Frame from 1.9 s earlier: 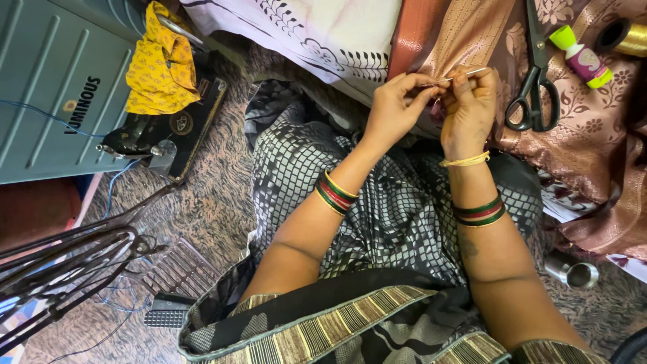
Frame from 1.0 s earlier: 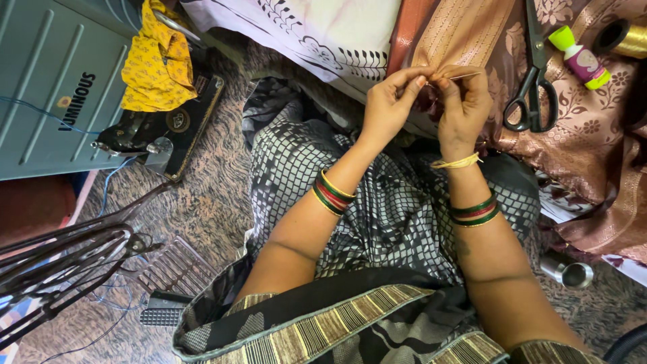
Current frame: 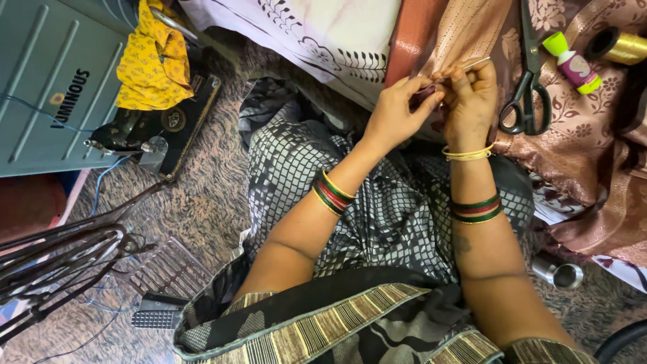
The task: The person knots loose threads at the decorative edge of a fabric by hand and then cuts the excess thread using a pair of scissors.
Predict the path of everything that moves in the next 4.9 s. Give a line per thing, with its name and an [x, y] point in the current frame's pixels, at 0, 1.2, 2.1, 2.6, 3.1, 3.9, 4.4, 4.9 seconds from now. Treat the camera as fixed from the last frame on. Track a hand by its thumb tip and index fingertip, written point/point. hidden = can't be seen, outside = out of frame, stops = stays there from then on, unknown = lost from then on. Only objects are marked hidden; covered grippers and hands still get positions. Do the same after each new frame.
copper-brown silk saree with tasselled edge: [470, 35] [464, 37] [460, 40] [459, 41] [465, 39] [463, 44] [460, 41] [455, 40]
thin metal needle: [470, 65] [442, 71] [443, 67] [440, 68] [439, 66] [434, 81] [432, 80] [441, 77]
left hand: [439, 95]/[432, 81] [415, 77]/[411, 91] [413, 78]/[405, 93] [416, 80]/[404, 96] [417, 79]/[413, 81] [418, 79]/[420, 99] [415, 80]/[419, 93] [425, 95]/[402, 47]
right hand: [457, 67]/[462, 69] [440, 73]/[438, 78] [444, 72]/[434, 76] [444, 71]/[436, 78] [442, 72]/[435, 80] [436, 85]/[432, 84] [442, 78]/[435, 81] [450, 73]/[443, 72]

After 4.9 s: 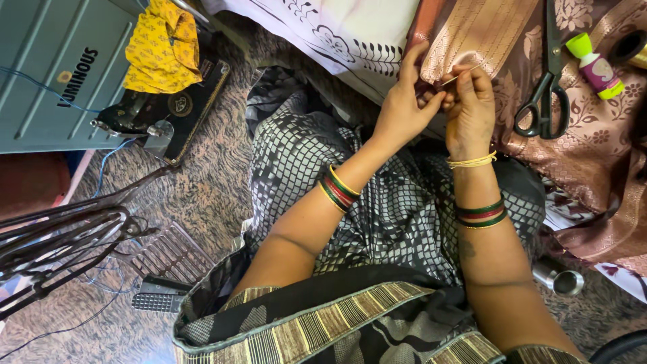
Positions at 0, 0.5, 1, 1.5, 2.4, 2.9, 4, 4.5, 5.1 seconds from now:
thin metal needle: [458, 77] [454, 81] [460, 81] [463, 75] [478, 76] [469, 76] [450, 95] [445, 97] [435, 86]
left hand: [441, 94]/[421, 44] [435, 92]/[442, 84] [433, 94]/[421, 66] [421, 83]/[428, 74] [421, 89]/[420, 88] [418, 90]/[418, 89] [409, 87]/[411, 91] stops
right hand: [467, 72]/[460, 71] [472, 70]/[460, 77] [478, 70]/[463, 75] [472, 70]/[463, 67] [473, 74]/[470, 75] [460, 75]/[462, 73] [434, 105]/[438, 76] [467, 115]/[446, 99] [436, 87]/[438, 73]

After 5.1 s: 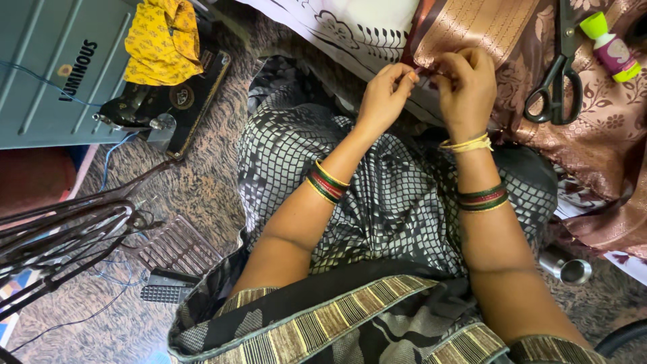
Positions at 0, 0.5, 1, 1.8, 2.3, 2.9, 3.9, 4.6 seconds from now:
copper-brown silk saree with tasselled edge: [475, 25] [472, 39] [466, 43] [467, 44] [471, 43] [471, 39] [473, 43] [475, 47]
thin metal needle: [439, 75] [422, 98] [425, 112] [422, 112] [415, 112] [417, 117] hidden [433, 108]
left hand: [412, 76]/[413, 78] [414, 79]/[414, 79] [418, 89]/[417, 89] [418, 92]/[421, 93] [422, 90]/[429, 96] [423, 90]/[430, 96] [415, 81]/[417, 80] [433, 86]/[431, 101]
right hand: [439, 75]/[442, 60] [432, 100]/[441, 96] [425, 100]/[425, 103] [425, 104]/[424, 105] [427, 106]/[425, 109] [450, 81]/[437, 81] [440, 85]/[433, 89] [442, 91]/[434, 102]

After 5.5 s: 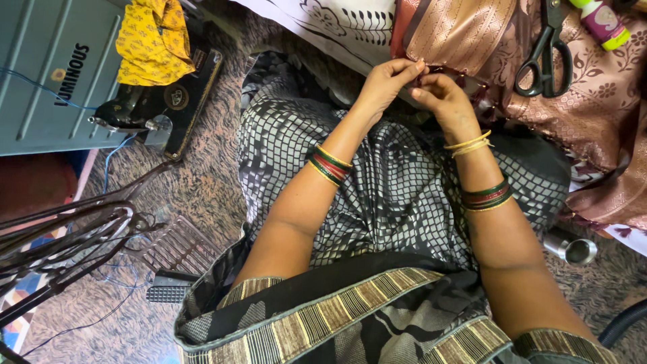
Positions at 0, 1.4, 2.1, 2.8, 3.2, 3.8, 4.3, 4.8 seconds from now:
left hand: [420, 66]/[426, 70] [419, 68]/[424, 72] [420, 74]/[430, 78] [418, 73]/[422, 83] [416, 90]/[423, 91] [405, 108]/[404, 101] [424, 69]/[423, 82] [425, 65]/[431, 78]
right hand: [414, 93]/[418, 82] [437, 85]/[434, 85] [425, 93]/[424, 93] [441, 62]/[431, 66] [429, 67]/[416, 71] [426, 71]/[419, 74] [421, 79]/[417, 82] [411, 101]/[405, 106]

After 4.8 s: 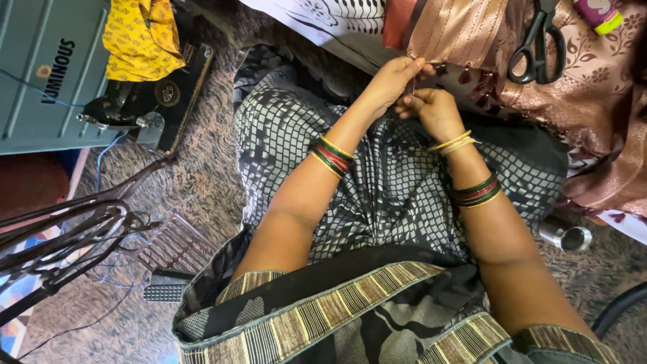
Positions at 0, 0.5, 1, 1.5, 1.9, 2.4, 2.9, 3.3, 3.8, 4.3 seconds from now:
thin metal needle: [413, 87] [410, 91] [421, 88] [420, 91] [420, 94] [437, 95] [429, 100] [421, 99] hidden hidden
left hand: [419, 62]/[426, 76] [417, 62]/[425, 75] [417, 61]/[427, 67] [416, 66]/[427, 69] [416, 70]/[426, 73] [416, 69]/[427, 74] [418, 72]/[429, 75] [417, 72]/[425, 83] [416, 75]/[423, 83] [395, 86]/[395, 77]
right hand: [407, 99]/[401, 103] [407, 103]/[398, 113] [417, 102]/[407, 113] [417, 103]/[410, 115] [417, 103]/[408, 114] [437, 99]/[423, 110] [427, 104]/[416, 116] [420, 106]/[410, 117] [438, 54]/[424, 66] [428, 63]/[418, 73]

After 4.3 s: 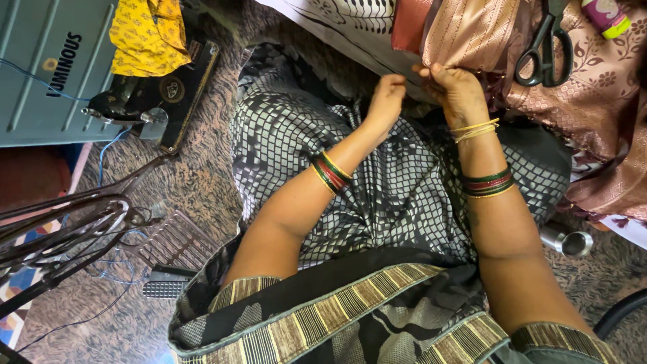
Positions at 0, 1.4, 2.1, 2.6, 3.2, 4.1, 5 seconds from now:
copper-brown silk saree with tasselled edge: [469, 25] [464, 22] [471, 19] [476, 8] [477, 9] [478, 8] [473, 3]
gold thread spool: hidden hidden hidden hidden [640, 2] [628, 11] [639, 13]
left hand: [402, 85]/[402, 77] [416, 66]/[421, 75] [424, 57]/[429, 70] [416, 49]/[419, 64] [415, 58]/[417, 71] [427, 56]/[432, 67] [438, 45]/[445, 55]
right hand: [437, 63]/[426, 73] [407, 106]/[418, 95] [409, 118]/[413, 104] [587, 52]/[595, 42] outside [635, 14]/outside [620, 29]/outside

